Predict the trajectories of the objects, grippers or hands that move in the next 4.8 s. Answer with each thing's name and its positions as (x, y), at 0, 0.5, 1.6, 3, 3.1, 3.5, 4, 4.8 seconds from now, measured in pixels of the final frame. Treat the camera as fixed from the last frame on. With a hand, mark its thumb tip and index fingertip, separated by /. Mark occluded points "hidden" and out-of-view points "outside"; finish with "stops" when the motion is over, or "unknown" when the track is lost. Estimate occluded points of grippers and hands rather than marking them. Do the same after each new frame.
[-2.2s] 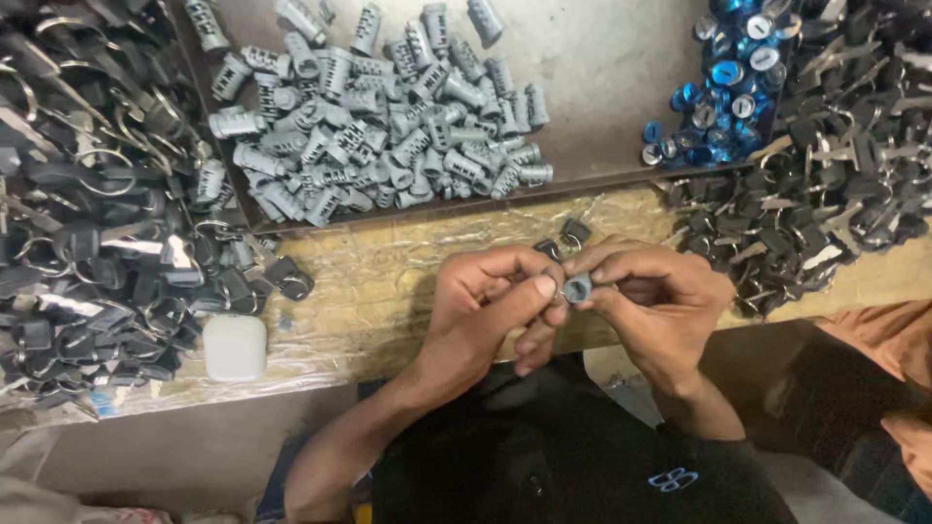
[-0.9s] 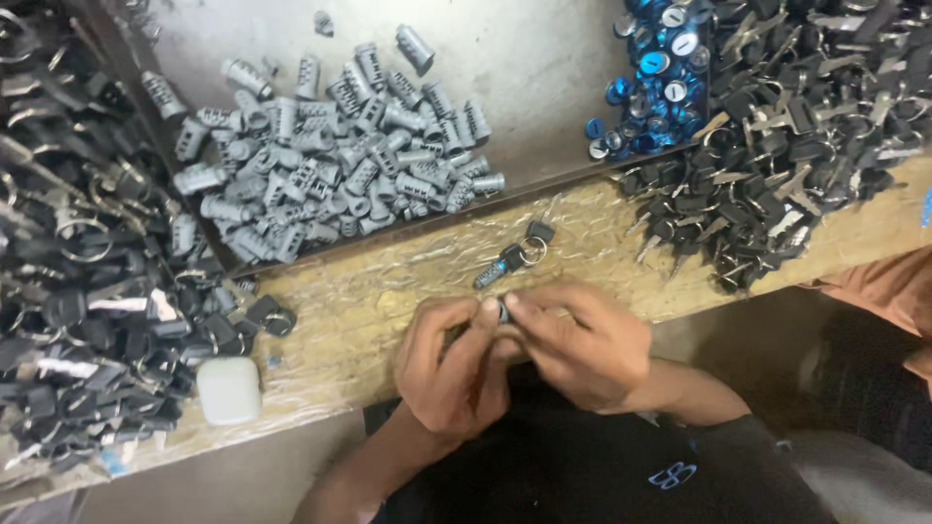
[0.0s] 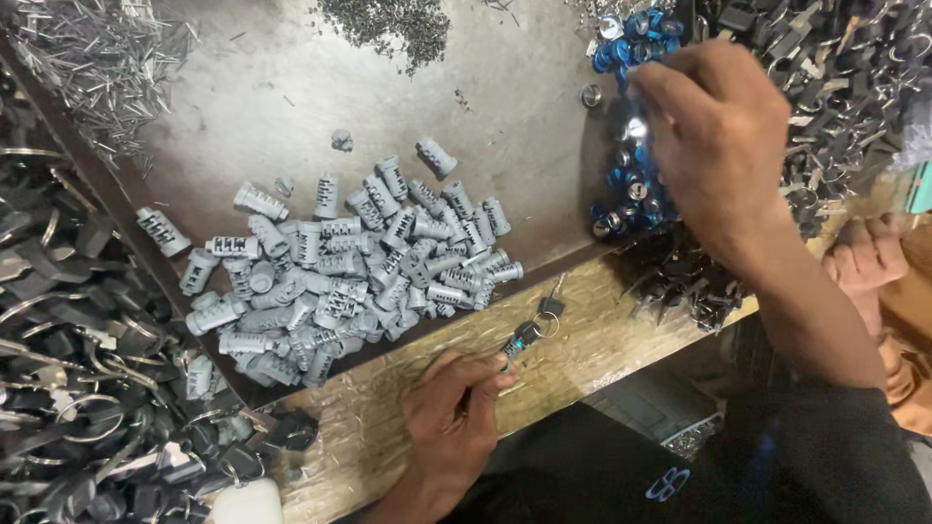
grey lock cylinder: (502, 365) (502, 361) hidden hidden (475, 401) (555, 388) hidden hidden
pair of black keys on a ring with blue-capped cylinder: (533, 329) (533, 329) (533, 329) (505, 381) (514, 368) (536, 349) hidden hidden
blue lock cap: hidden (566, 157) hidden (476, 383) (481, 399) (554, 370) hidden hidden
left hand: (497, 367)/(498, 361) (499, 364)/(498, 357) (534, 405)/(534, 389) (474, 384)/(475, 366) (474, 390)/(477, 371) (526, 370)/(525, 369) (510, 349)/(510, 367) (486, 350)/(496, 343)
right hand: (627, 96)/(622, 69) (588, 180)/(577, 153) (523, 422)/(544, 404) (507, 393)/(527, 390) (510, 382)/(535, 388) (546, 340)/(560, 340) outside (552, 325)/(528, 314)

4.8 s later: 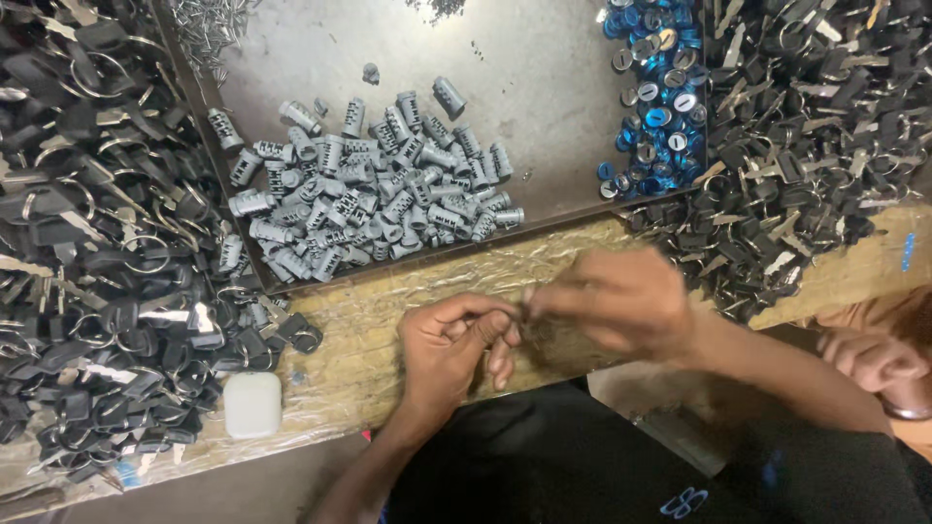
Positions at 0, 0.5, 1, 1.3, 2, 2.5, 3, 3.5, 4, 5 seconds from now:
left hand: (500, 321)/(511, 315) (498, 319)/(500, 318) (498, 316)/(502, 319) (486, 316)/(491, 320) (533, 327)/(540, 326) (534, 334)/(532, 330) (523, 330)/(515, 320) (487, 309)/(481, 309) (486, 308)/(482, 312) (502, 315)/(515, 307)
right hand: (564, 296)/(537, 275) (596, 203)/(579, 185) (564, 206)/(569, 189) (568, 191)/(543, 170) (574, 330)/(564, 333) (567, 328)/(557, 332) (556, 318)/(550, 312) (474, 146)/(469, 141) (386, 16)/(374, 14) (514, 320)/(529, 316)

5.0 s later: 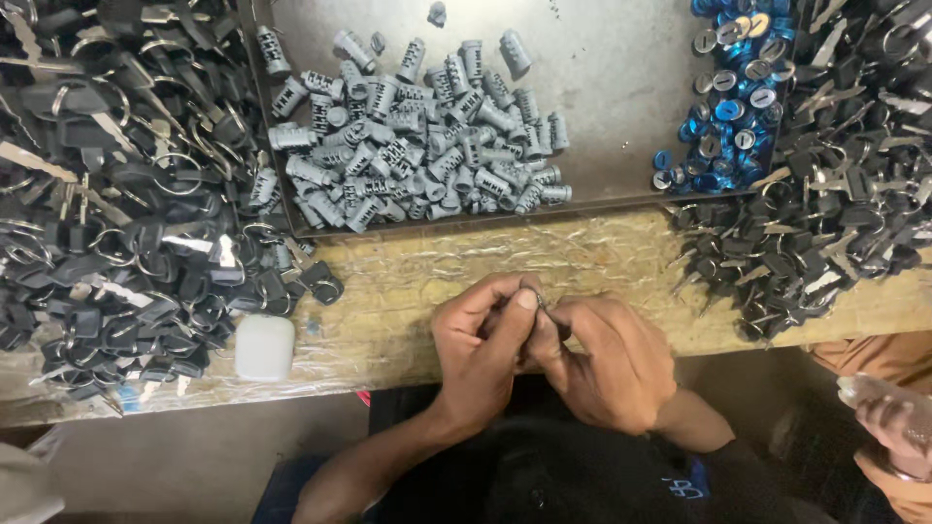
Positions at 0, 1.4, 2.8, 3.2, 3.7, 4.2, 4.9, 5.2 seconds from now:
grey lock cylinder: (514, 52) (591, 68) (568, 318) (533, 312) (532, 309) (543, 311) (532, 319) (528, 322)
blue lock cap: hidden hidden hidden hidden (638, 106) (571, 296) (570, 334) (527, 324)
left hand: (527, 297)/(541, 291) (522, 313)/(524, 319) (546, 310)/(535, 312) (520, 316)/(515, 300) (523, 314)/(525, 306) (527, 320)/(527, 311) (574, 323)/(584, 313) (513, 329)/(519, 320)
right hand: (543, 303)/(562, 301) (572, 82)/(570, 30) (564, 327)/(575, 300) (538, 336)/(554, 309) (676, 109)/(671, 77) (592, 292)/(596, 260) (579, 375)/(571, 334) (688, 312)/(682, 272)

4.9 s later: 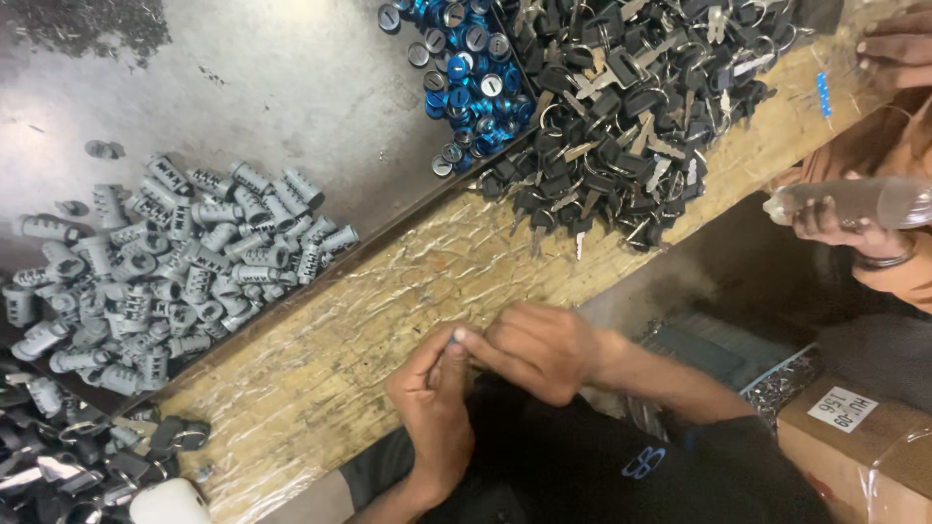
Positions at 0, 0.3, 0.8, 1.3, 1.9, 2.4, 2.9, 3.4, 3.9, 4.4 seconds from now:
grey lock cylinder: (415, 340) (418, 341) (384, 361) (378, 387) (378, 350) (377, 319) stops
blue lock cap: (456, 336) (426, 340) (400, 354) (392, 378) (423, 318) (388, 311) stops
pair of black keys on a ring: hidden hidden (458, 350) (411, 383) (433, 321) (415, 291) stops
left hand: (456, 324)/(463, 308) (420, 350)/(422, 338) (408, 355)/(416, 342) (404, 375)/(408, 361) (441, 337)/(441, 314) (420, 341)/(400, 316) (471, 367)/(475, 378) (453, 367)/(465, 368) (482, 387)/(482, 387) (488, 384)/(489, 386)
right hand: (498, 362)/(459, 335) (575, 247)/(541, 217) (463, 329)/(459, 321) (445, 371)/(423, 359) (449, 317)/(446, 310) (443, 195)/(427, 178) (522, 307)/(521, 294) (503, 291)/(505, 282) (507, 384)/(503, 383) (510, 379)/(503, 377)

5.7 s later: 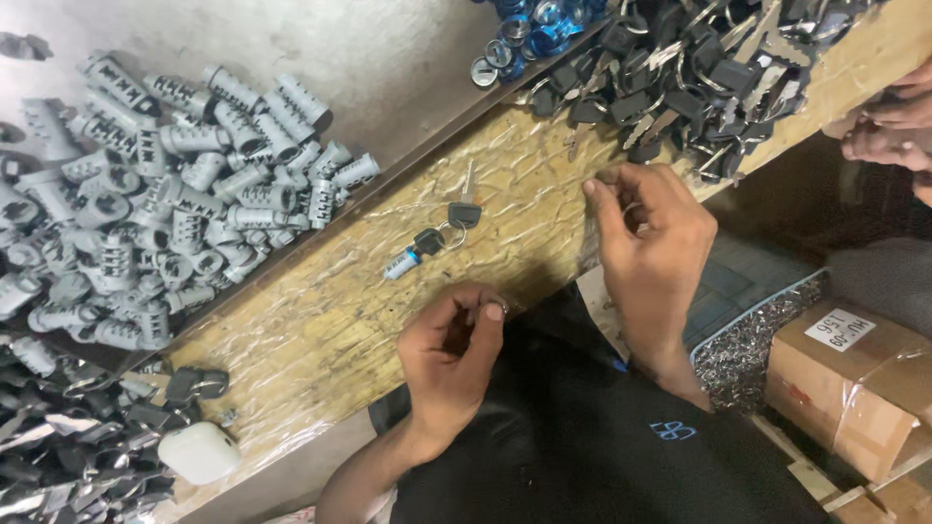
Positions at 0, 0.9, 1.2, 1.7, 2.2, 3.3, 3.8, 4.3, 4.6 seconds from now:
grey lock cylinder: (303, 102) (303, 102) (303, 102) (303, 102) (339, 6) (439, 283) (436, 282) (394, 284) (391, 270)
left hand: (495, 309)/(496, 304) (473, 301)/(483, 299) (456, 301)/(466, 299) (447, 291)/(455, 287) (406, 273)/(414, 270) (423, 273)/(432, 279) (429, 276)/(425, 282) (409, 288)/(386, 285) (396, 264)/(388, 254)
right hand: (591, 184)/(605, 177) (492, 313)/(508, 304) (474, 310)/(477, 295) (474, 294)/(457, 278) (405, 43)/outside (462, 272)/(443, 244) (452, 268)/(435, 246) (415, 285)/(396, 261) (405, 285)/(391, 255)

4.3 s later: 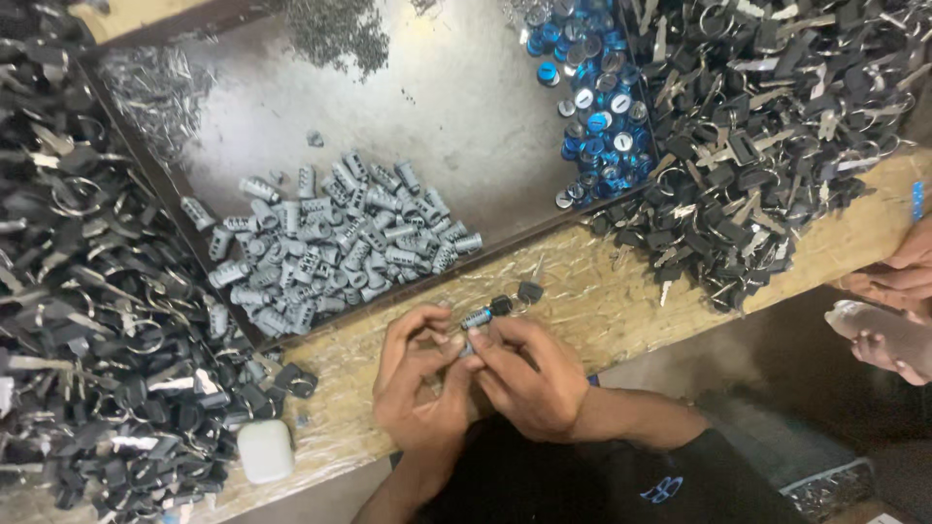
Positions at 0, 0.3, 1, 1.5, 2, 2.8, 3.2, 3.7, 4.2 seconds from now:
grey lock cylinder: (467, 346) (465, 336) (503, 345) (498, 346) (503, 359) (469, 358) (457, 344) (507, 377) hidden
blue lock cap: hidden hidden hidden hidden hidden (547, 145) (533, 142) (515, 374) (510, 379)
left hand: (473, 357)/(456, 350) (461, 340)/(457, 330) (485, 339)/(492, 333) (486, 338)/(489, 335) (494, 363)/(490, 351) (468, 360)/(465, 350) (458, 345)/(455, 337) (510, 382)/(504, 373) (519, 373)/(527, 364)
right hand: (475, 358)/(471, 331) (471, 352)/(473, 323) (506, 356)/(508, 325) (512, 349)/(511, 320) (516, 354)/(505, 336) (575, 165)/(560, 147) (544, 166)/(539, 140) (526, 379)/(526, 363) (521, 415)/(515, 385)

